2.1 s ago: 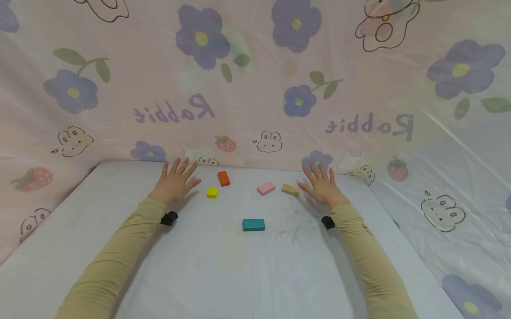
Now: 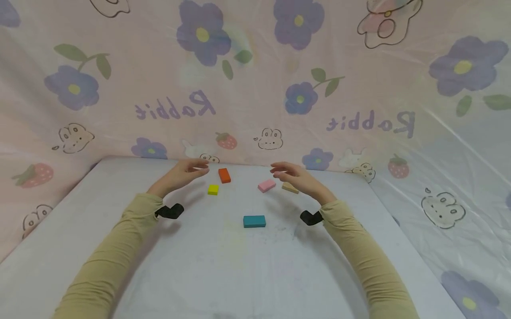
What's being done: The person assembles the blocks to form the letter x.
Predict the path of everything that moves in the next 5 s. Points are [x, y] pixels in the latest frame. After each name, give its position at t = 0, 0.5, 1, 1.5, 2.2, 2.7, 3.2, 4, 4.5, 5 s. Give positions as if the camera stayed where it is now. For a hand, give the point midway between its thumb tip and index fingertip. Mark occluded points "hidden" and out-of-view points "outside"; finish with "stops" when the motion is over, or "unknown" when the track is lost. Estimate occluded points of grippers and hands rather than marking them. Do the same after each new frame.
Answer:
yellow cube block: [213, 190] [213, 190] [213, 190] [213, 190] [213, 190] [213, 190] [213, 190] [213, 190] [220, 192] [230, 195]
teal rectangular block: [255, 222] [255, 222] [255, 222] [255, 222] [255, 222] [255, 222] [255, 222] [254, 221] [256, 215] [259, 209]
left hand: [210, 167] [214, 173] [216, 180] [217, 188] [216, 190] [216, 191] [216, 191] [217, 191] [223, 194] [234, 197]
right hand: [276, 171] [267, 183] [258, 199] [254, 210] [253, 218] [255, 220] [254, 222] [254, 223] [257, 218] [260, 211]

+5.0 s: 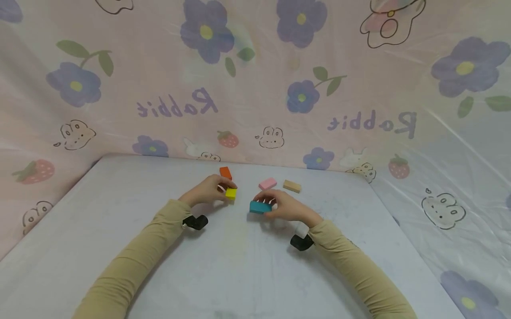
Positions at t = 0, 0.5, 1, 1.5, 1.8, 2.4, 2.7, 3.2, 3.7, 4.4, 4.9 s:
yellow cube block: [231, 193] [240, 197] [248, 201] [251, 203] stops
teal rectangular block: [260, 207] [264, 204] [267, 204] [270, 205] [271, 207] [272, 212] [270, 213] stops
left hand: [235, 195] [244, 199] [251, 203] [254, 204] [256, 205] [257, 207] [257, 207] [257, 208] [256, 206] stops
right hand: [261, 209] [265, 205] [267, 204] [270, 207] [271, 209] [272, 214] stops

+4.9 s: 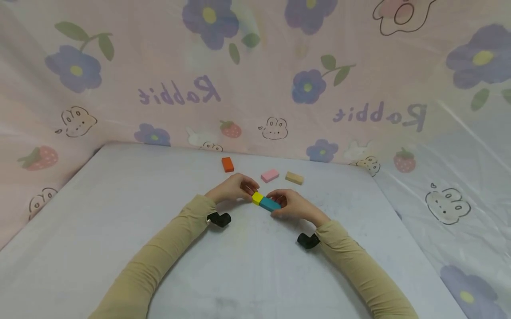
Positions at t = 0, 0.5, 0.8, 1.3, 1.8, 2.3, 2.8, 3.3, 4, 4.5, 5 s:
left hand: [257, 195] [257, 195] [258, 195] [258, 195] [254, 187] [239, 177] [235, 171] [234, 168] [236, 170] [229, 170] [231, 173]

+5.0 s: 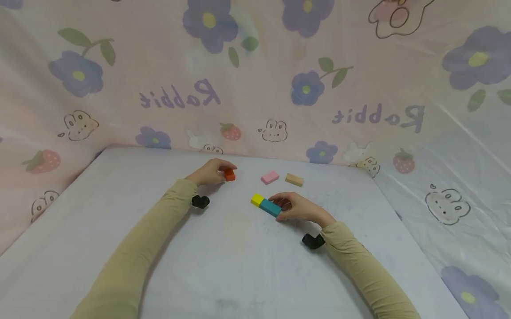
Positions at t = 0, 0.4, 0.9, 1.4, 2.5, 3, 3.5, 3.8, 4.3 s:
orange rectangular block: [229, 175] [229, 174] [229, 177] [230, 177] [226, 182] [230, 186] [237, 198] [243, 202] [248, 206]
left hand: [231, 175] [231, 175] [232, 175] [230, 177] [226, 185] [229, 191] [236, 202] [242, 208] [246, 211]

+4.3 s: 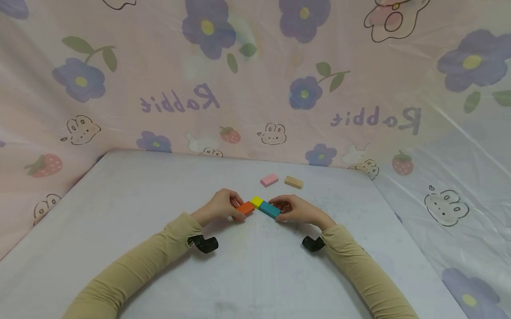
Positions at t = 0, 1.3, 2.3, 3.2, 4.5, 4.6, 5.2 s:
left hand: [245, 213] [249, 215] [244, 215] [245, 215] [252, 205] stops

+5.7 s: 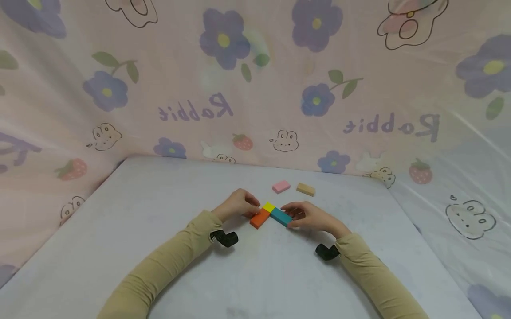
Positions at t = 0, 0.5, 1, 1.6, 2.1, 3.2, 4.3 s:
right hand: [287, 218] [290, 210] [291, 203] [299, 184] [309, 172] [309, 179] [308, 185]

